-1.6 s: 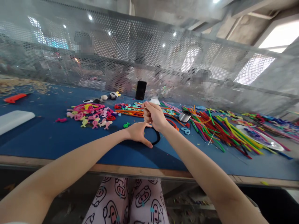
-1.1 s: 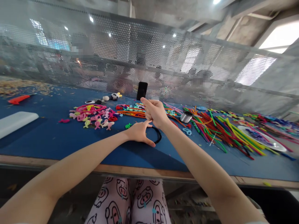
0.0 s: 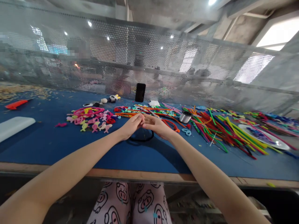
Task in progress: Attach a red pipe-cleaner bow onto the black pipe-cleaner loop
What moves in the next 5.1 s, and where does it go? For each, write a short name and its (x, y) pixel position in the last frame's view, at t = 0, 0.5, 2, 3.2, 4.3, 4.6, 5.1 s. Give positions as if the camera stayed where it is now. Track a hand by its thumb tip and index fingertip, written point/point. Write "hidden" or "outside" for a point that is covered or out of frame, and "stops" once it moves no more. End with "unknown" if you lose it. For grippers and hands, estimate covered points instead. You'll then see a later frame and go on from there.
black pipe-cleaner loop: (141, 133) (142, 135) (142, 135) (146, 129) (150, 137) (154, 137) (156, 144)
left hand: (145, 114)/(143, 122) (146, 114)/(143, 122) (145, 116)/(146, 122) (140, 119)/(140, 115) (154, 129)/(147, 131) (155, 129)/(153, 122) (157, 139)/(157, 136)
right hand: (143, 127)/(140, 117) (141, 134)/(136, 122) (143, 127)/(137, 122) (150, 115)/(146, 119) (154, 108)/(151, 113) (155, 107)/(152, 113) (152, 110)/(148, 115)

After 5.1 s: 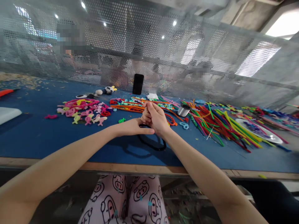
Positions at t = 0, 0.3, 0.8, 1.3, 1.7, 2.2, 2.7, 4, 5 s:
black pipe-cleaner loop: (152, 138) (142, 134) (143, 132) (140, 129) stops
left hand: (154, 132)/(154, 129) (149, 130)/(149, 124) (148, 130)/(150, 122) (145, 136)/(146, 120) (146, 118)/(146, 116) (149, 119)/(151, 115) (140, 103)/(145, 111) unknown
right hand: (148, 101)/(144, 107) (140, 102)/(135, 109) (138, 96)/(134, 102) (142, 91)/(139, 98) (141, 95)/(137, 102) (136, 92)/(135, 103) (135, 92)/(135, 101) (140, 118)/(139, 117) (141, 114)/(139, 113)

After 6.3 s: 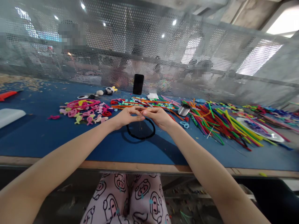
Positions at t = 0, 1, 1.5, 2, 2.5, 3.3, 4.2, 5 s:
left hand: (146, 119)/(145, 119) (149, 121)/(147, 118) (148, 117)/(149, 116) (149, 121)/(150, 118) (148, 136)/(149, 127) (145, 113)/(149, 115) (143, 137)/(148, 121) (139, 136)/(143, 122)
right hand: (143, 113)/(143, 113) (142, 114)/(146, 115) (144, 113)/(147, 115) (144, 113)/(146, 114) (142, 116)/(146, 116) (143, 114)/(145, 114) (146, 110)/(148, 111) (146, 110)/(149, 111)

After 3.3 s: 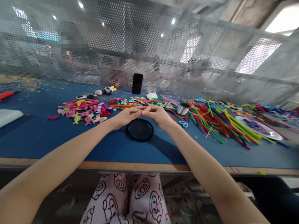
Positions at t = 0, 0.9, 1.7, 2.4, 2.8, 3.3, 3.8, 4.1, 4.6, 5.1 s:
left hand: (143, 113)/(147, 114) (141, 137)/(147, 121) (138, 136)/(142, 121) (144, 113)/(148, 111) (145, 113)/(146, 113) (146, 114)/(146, 116) (146, 113)/(148, 114) (143, 109)/(145, 109) (144, 111)/(145, 111) (140, 104)/(142, 104)
right hand: (141, 113)/(144, 113) (144, 110)/(146, 110) (145, 109)/(148, 111) (142, 109)/(145, 110) (142, 108)/(143, 109) (142, 112)/(142, 113) (143, 107)/(144, 109) (144, 109)/(140, 107) (139, 116)/(139, 115) (140, 114)/(141, 114)

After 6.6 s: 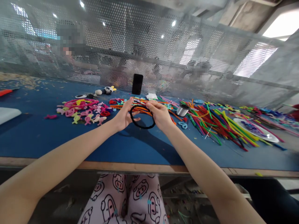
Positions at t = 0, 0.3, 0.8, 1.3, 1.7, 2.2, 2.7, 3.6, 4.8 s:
black pipe-cleaner loop: (143, 117) (140, 120) (134, 110) (135, 110) (135, 110) (130, 107) (133, 108) (123, 106) (136, 119)
left hand: (132, 97)/(135, 99) (136, 102)/(137, 108) (140, 105)/(139, 110) (141, 108)/(138, 112) (138, 104)/(144, 110) (140, 105)/(140, 109) (138, 105)/(138, 108) (130, 103)/(130, 105) (132, 122)/(143, 123)
right hand: (147, 104)/(147, 104) (141, 107)/(142, 107) (139, 108)/(139, 106) (138, 108)/(139, 109) (139, 106)/(139, 108) (137, 108)/(137, 107) (139, 106)/(139, 105) (136, 99)/(137, 102) (138, 121)/(140, 123)

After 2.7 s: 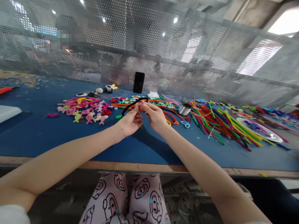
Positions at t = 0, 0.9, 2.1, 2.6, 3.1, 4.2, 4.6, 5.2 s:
black pipe-cleaner loop: (135, 107) (125, 105) (138, 118) (141, 110) (143, 113) (133, 114) (138, 116) (136, 118)
left hand: (141, 104)/(140, 107) (132, 102)/(132, 103) (135, 122)/(146, 122) (134, 112)/(138, 116) (140, 104)/(143, 105) unknown
right hand: (142, 105)/(142, 104) (138, 98)/(139, 100) (140, 121)/(143, 123) (149, 104)/(152, 105) (146, 95)/(149, 98) (146, 120)/(149, 119) (147, 123)/(151, 121) (149, 123)/(152, 119)

